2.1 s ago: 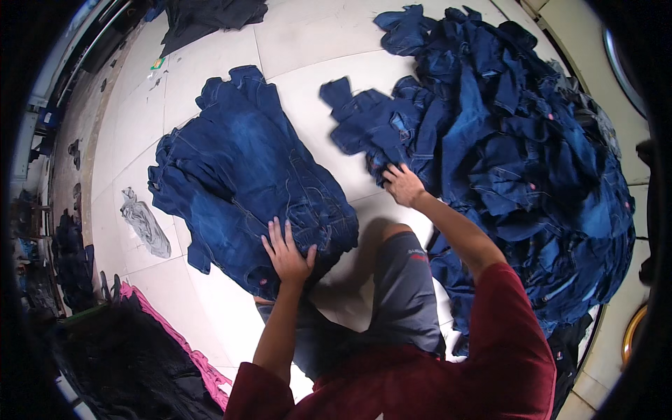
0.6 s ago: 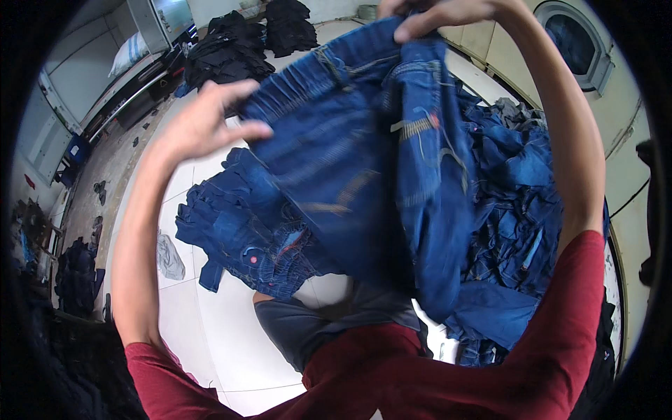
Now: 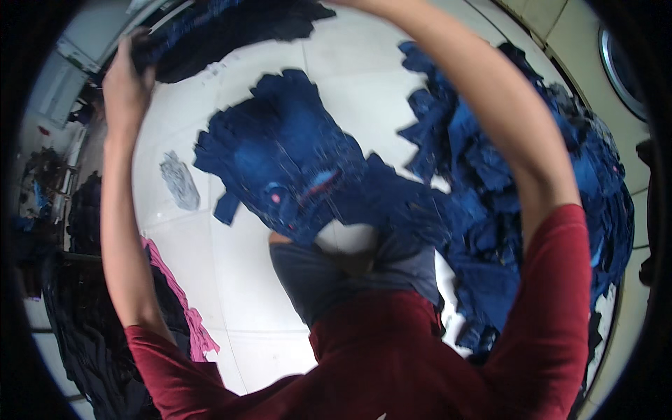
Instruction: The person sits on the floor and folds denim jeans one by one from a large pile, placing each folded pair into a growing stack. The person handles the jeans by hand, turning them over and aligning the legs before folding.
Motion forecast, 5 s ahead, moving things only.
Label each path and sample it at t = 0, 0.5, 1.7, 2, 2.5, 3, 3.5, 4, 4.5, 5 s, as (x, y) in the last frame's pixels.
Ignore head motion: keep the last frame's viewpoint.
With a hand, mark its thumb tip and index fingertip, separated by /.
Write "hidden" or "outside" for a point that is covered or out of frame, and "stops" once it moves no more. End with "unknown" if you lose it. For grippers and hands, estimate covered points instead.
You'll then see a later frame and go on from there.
blue jeans with elastic waistband: (220, 37) (288, 165) (288, 165) (288, 165) (288, 165) (288, 165) hidden hidden hidden hidden
dark blue jeans with red-trimmed waistband: (410, 205) (410, 205) (440, 221) (405, 179) (246, 13) (204, 13) (311, 151) stops
blue jeans with yellow pocket stitching: hidden hidden hidden hidden (504, 157) (504, 157) (504, 157) (495, 154) (423, 196) (503, 192)
left hand: (150, 64)/(147, 37) (282, 223)/(280, 203) (491, 324)/(453, 17) unknown
right hand: outside (407, 176)/(405, 165) (539, 175)/(557, 112) (557, 200)/(542, 77) unknown

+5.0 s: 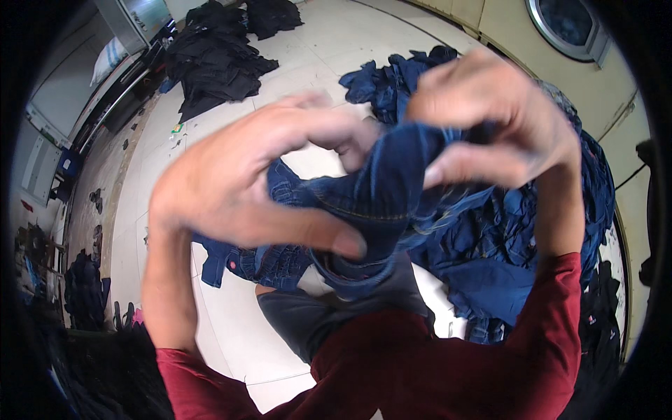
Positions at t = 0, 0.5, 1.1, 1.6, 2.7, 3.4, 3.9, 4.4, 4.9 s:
blue jeans with yellow pocket stitching: (388, 199) (357, 113) (151, 57) (267, 212) stops
blue jeans with pink badge: hidden hidden hidden hidden (502, 168) (380, 256) (318, 168) (289, 127) (176, 106)
left hand: (283, 239)/(368, 131) (231, 91)/(221, 50) (67, 105)/(71, 76) (275, 275)/(274, 267) (287, 231)/(258, 213) (357, 244)/(330, 232) (215, 179)/(202, 119) unknown
right hand: (432, 185)/(427, 152) outside (216, 4)/outside (334, 247)/(313, 234) (503, 212)/(513, 205) (390, 286)/(398, 267) (380, 161)/(347, 139) (435, 134)/(430, 121) (270, 92)/(264, 86)

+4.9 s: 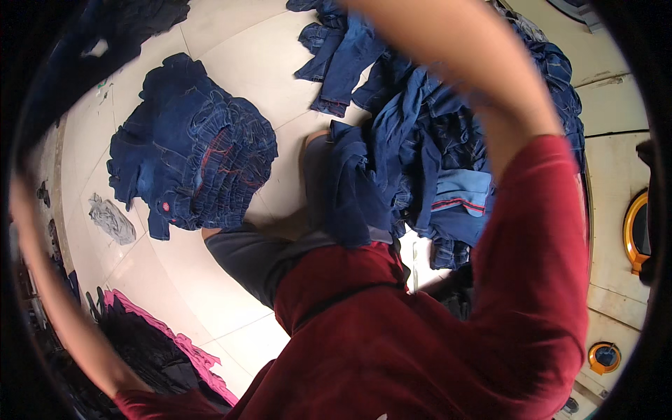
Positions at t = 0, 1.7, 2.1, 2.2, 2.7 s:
blue jeans with pink badge: (68, 63) (192, 143) stops
jeans with light blue lining showing: (460, 197) (409, 41) outside outside (423, 2)

